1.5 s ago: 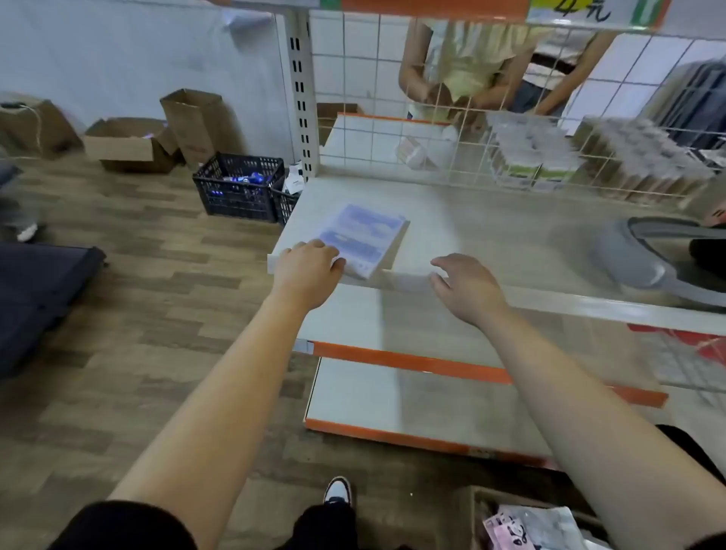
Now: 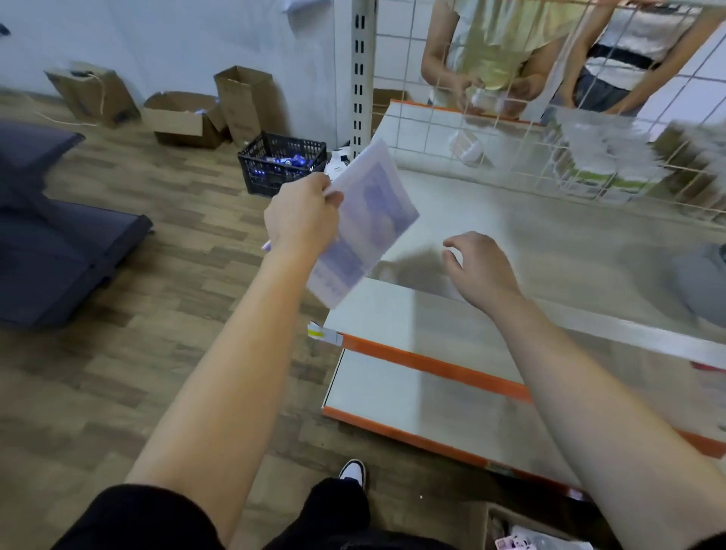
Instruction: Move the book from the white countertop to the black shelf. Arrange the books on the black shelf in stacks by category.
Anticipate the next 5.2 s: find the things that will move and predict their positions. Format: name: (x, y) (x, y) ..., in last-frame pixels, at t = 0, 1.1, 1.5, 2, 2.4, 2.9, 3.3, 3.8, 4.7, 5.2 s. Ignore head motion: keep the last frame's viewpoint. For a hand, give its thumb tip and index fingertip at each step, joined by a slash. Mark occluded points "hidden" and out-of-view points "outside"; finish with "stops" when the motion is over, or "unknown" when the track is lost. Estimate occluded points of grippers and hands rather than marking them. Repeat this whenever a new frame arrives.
small blue "One Day" notebook: (354, 225) outside outside outside outside outside outside outside outside outside
left hand: (330, 193)/(325, 203) outside outside outside outside outside outside outside outside outside
right hand: (451, 251)/(447, 244) outside outside outside outside outside outside outside outside outside

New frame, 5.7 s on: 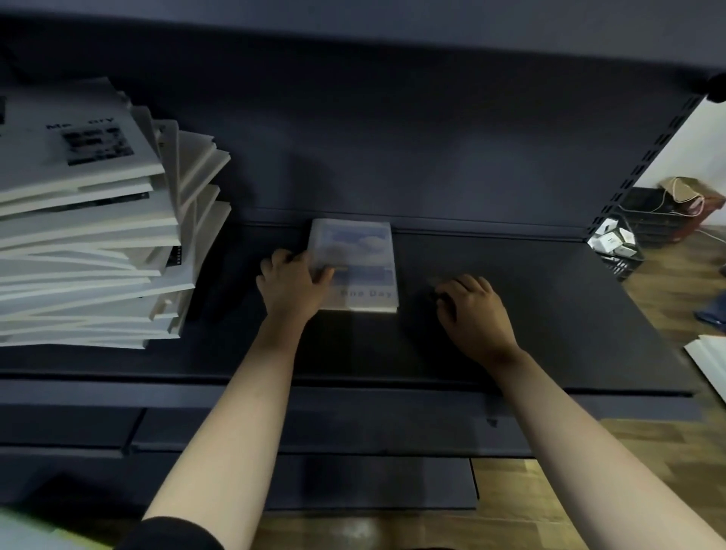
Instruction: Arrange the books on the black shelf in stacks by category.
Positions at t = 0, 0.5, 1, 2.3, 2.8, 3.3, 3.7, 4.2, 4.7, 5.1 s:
white "Time & Memory" notebook with two photos: (51, 136) (51, 136) (51, 136) (16, 140) (131, 170) (423, 191) (499, 264) (488, 308) (485, 307) (476, 287)
left hand: (331, 269)/(310, 258) (358, 305)/(317, 256) (322, 275)/(299, 249) outside (12, 163)/outside (360, 245)/(336, 212) (417, 301)/(402, 296) (374, 314)/(368, 303) stops
right hand: (445, 303)/(441, 295) (445, 302)/(440, 291) (440, 293)/(432, 283) (231, 225)/(233, 210) (299, 232)/(296, 225) (470, 259)/(467, 264) (567, 309)/(579, 307) (544, 339)/(569, 326) (484, 368)/(519, 352) (477, 335)/(513, 334)

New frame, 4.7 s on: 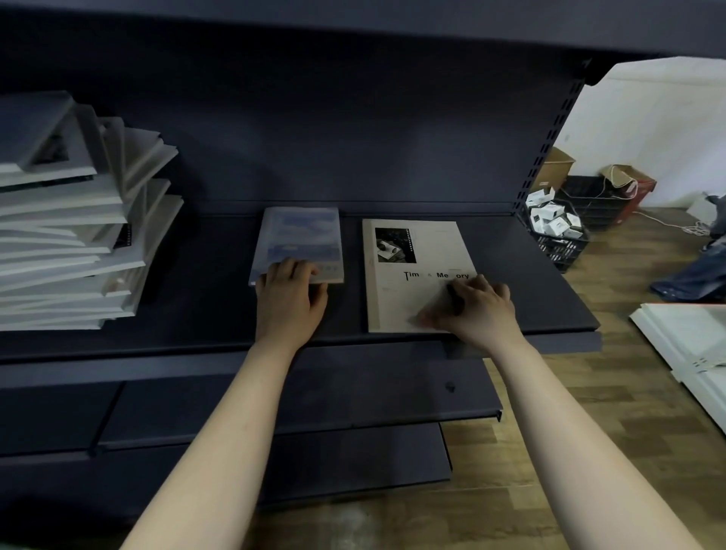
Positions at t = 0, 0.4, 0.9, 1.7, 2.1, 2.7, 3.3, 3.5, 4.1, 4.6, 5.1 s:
white "Time & Memory" notebook with two photos: (422, 273) (415, 257) (415, 256) (424, 258) stops
small blue lighthouse notebook: (23, 129) (23, 129) (23, 129) (23, 129) (48, 142) (86, 126) (274, 175) (293, 210) (312, 253) (306, 259) (299, 240)
left hand: (319, 287)/(311, 278) (321, 287)/(313, 278) (311, 280)/(306, 273) outside outside outside (167, 192)/(169, 184) (216, 227)/(216, 217) (242, 275)/(244, 265) (241, 283)/(242, 269) (239, 282)/(242, 275)
right hand: (417, 319)/(451, 307) (412, 295)/(446, 293) (418, 287)/(436, 283) (284, 291)/(282, 277) (264, 297)/(264, 288) (272, 306)/(273, 292) (340, 232)/(307, 250) (323, 243)/(320, 246) (337, 267)/(338, 261) (311, 299)/(330, 267) (308, 277)/(323, 260)

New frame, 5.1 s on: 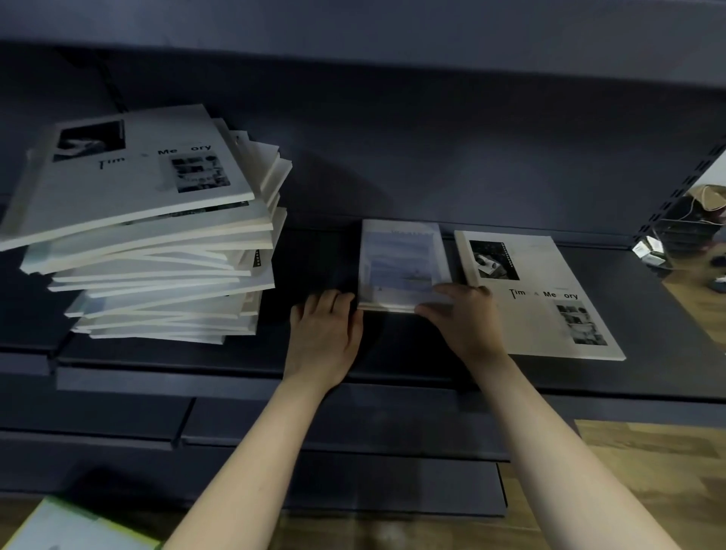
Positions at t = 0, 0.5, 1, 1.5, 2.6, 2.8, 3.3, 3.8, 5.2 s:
white "Time & Memory" notebook with two photos: (127, 170) (127, 170) (127, 170) (127, 170) (88, 164) (92, 162) (134, 155) (412, 217) (543, 307)
left hand: (358, 311)/(350, 298) (359, 310)/(350, 298) (347, 299)/(347, 285) (126, 182)/(146, 176) (88, 182)/(1, 193) (88, 180)/(14, 187) (56, 167)/(45, 160) (343, 261)/(333, 244) (449, 326)/(449, 314)
right hand: (418, 307)/(433, 289) (420, 307)/(430, 297) (424, 334)/(425, 325) (379, 325)/(385, 328) (379, 327)/(386, 326) (378, 327)/(385, 326) (378, 329)/(378, 330) (513, 267)/(469, 270) (555, 372)/(585, 334)

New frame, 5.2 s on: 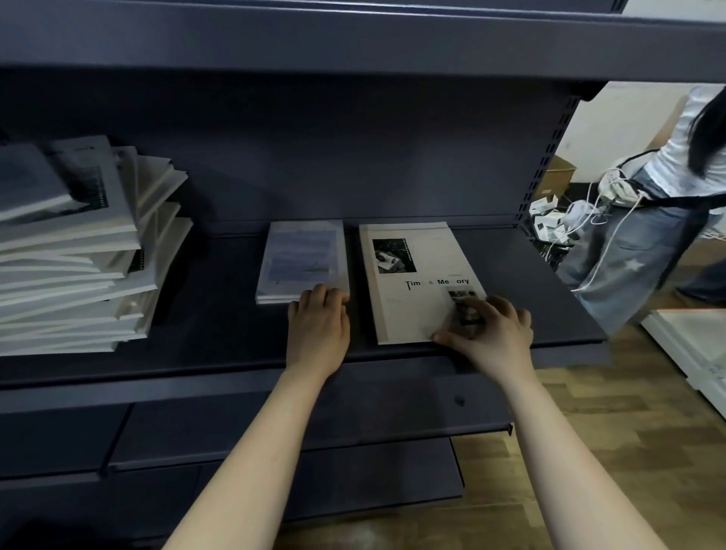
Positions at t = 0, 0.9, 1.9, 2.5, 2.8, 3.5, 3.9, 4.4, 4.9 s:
small blue "Moment" notebook: (23, 179) (23, 179) (23, 179) (23, 179) (6, 190) (101, 166) (287, 245) (312, 285) (303, 264)
left hand: (339, 308)/(342, 297) (338, 311)/(341, 303) (258, 267)/(259, 263) outside outside outside (228, 273)/(232, 266) (236, 292)/(236, 289) (241, 302)/(239, 296)
right hand: (432, 336)/(461, 301) (430, 317)/(456, 289) (380, 305)/(377, 288) (257, 322)/(251, 313) (254, 323)/(248, 317) (263, 320)/(257, 310) (311, 271)/(308, 277) (310, 320)/(342, 285) (307, 304)/(332, 278)

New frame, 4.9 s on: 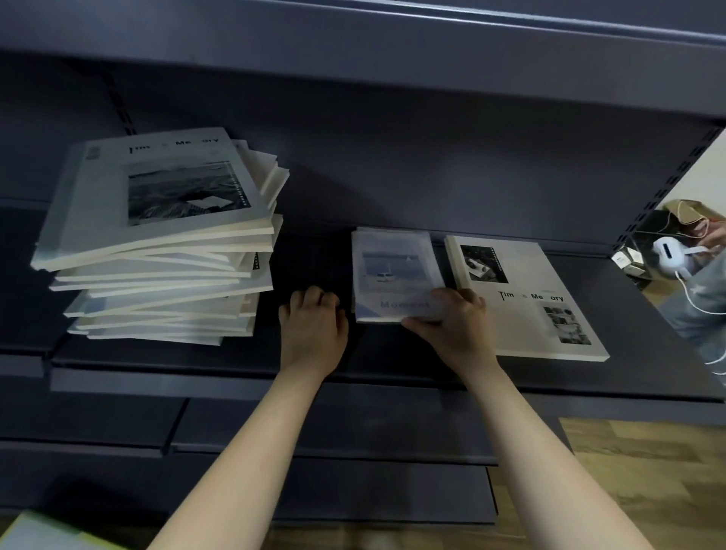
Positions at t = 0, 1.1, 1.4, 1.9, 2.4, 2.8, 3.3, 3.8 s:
white "Time & Memory" notebook with sea photo: (157, 193) (157, 193) (157, 193) (157, 193) (161, 186) (165, 178) (225, 183) (415, 238)
left hand: (339, 309)/(333, 302) (338, 306)/(335, 300) (334, 278)/(334, 269) (152, 203)/(156, 192) (142, 205)/(62, 216) (86, 184)/(53, 191) (137, 200)/(123, 177) (364, 272)/(351, 251)
right hand: (407, 321)/(430, 295) (402, 312)/(423, 290) (409, 322)/(412, 307) (356, 327)/(354, 322) (356, 332)/(353, 328) (357, 332)/(353, 329) (375, 302)/(364, 307) (472, 298)/(479, 287)

